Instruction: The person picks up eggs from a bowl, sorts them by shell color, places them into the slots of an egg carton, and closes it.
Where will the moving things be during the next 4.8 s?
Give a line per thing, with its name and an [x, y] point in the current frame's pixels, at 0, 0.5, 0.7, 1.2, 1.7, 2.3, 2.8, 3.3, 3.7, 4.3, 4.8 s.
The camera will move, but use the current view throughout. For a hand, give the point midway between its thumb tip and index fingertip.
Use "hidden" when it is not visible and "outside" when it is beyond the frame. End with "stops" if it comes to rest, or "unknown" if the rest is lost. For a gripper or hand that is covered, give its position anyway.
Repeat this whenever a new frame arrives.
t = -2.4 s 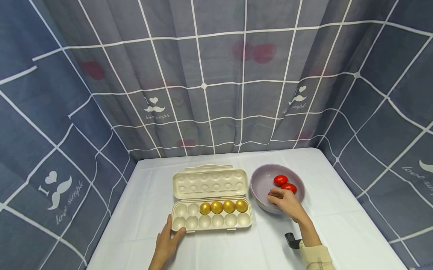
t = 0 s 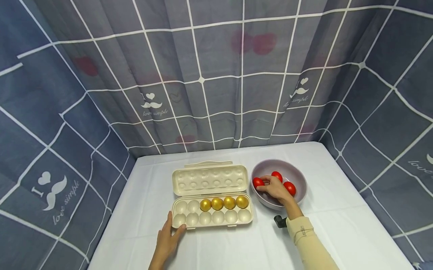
red egg: [258, 183] [258, 184] [259, 183] [260, 178] [253, 180] [224, 204] [204, 216] stops
right hand: [257, 186] [257, 187] [258, 185] [258, 180] [251, 183] [221, 207] [200, 220] [200, 222] [201, 224] [205, 217] [234, 201]

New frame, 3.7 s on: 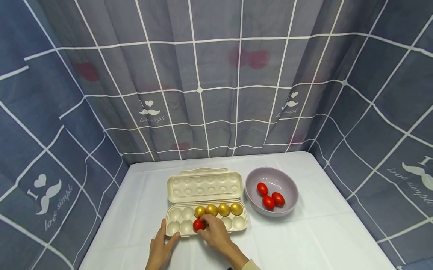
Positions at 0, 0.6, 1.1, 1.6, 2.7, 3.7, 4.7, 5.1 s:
red egg: [262, 189] [262, 189] [262, 189] [262, 189] [262, 188] [254, 193] [254, 191] [255, 187]
right hand: [196, 229] [201, 222] [230, 206] [262, 196] [263, 186] [252, 197] [253, 194] [253, 189]

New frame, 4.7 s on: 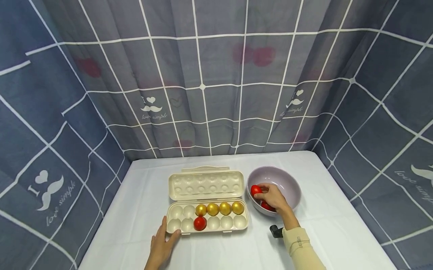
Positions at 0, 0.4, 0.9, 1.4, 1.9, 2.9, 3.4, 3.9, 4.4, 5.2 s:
red egg: [256, 191] [257, 187] [255, 186] [238, 196] [218, 217] [212, 223] stops
red egg: [267, 205] [267, 205] [267, 205] [267, 205] [267, 205] [267, 205] [267, 205] [267, 205] [267, 205] [266, 191]
right hand: [254, 193] [255, 188] [254, 189] [236, 199] [216, 221] [209, 226] [210, 222] [236, 202] [263, 193] [265, 191]

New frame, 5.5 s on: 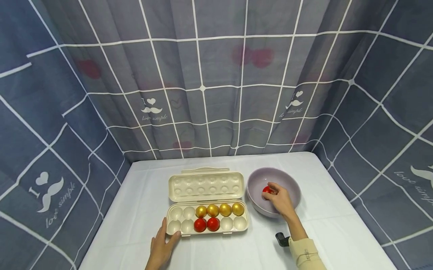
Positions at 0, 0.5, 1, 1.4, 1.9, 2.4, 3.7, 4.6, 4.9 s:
red egg: [267, 191] [259, 192] [256, 195] [257, 197] [258, 195] [261, 190] [228, 206] [226, 221] [226, 222]
right hand: [265, 190] [260, 191] [255, 199] [255, 201] [255, 199] [258, 192] [226, 209] [222, 226] [222, 226]

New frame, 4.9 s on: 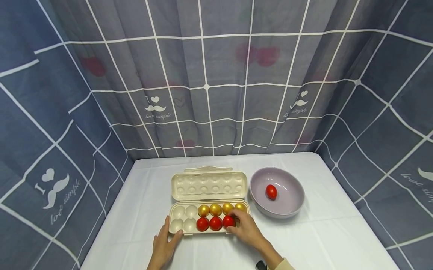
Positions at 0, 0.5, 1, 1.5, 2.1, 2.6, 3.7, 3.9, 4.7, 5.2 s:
red egg: [271, 192] [271, 192] [271, 192] [271, 192] [271, 192] [271, 192] [273, 190] [273, 190] [259, 192] [260, 195]
right hand: [224, 226] [224, 226] [225, 225] [236, 212] [259, 201] [276, 195] [269, 191] [270, 189] [260, 193] [258, 199]

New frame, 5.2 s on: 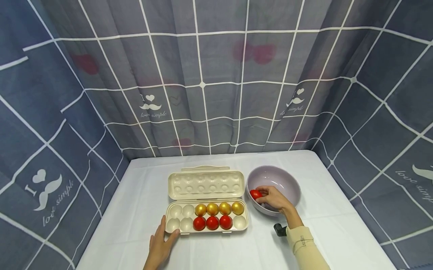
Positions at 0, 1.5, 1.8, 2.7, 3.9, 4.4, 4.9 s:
red egg: [256, 194] [260, 188] [258, 191] [239, 218] [239, 221] stops
right hand: [255, 198] [258, 190] [255, 193] [235, 222] [235, 216] [228, 179] [225, 176]

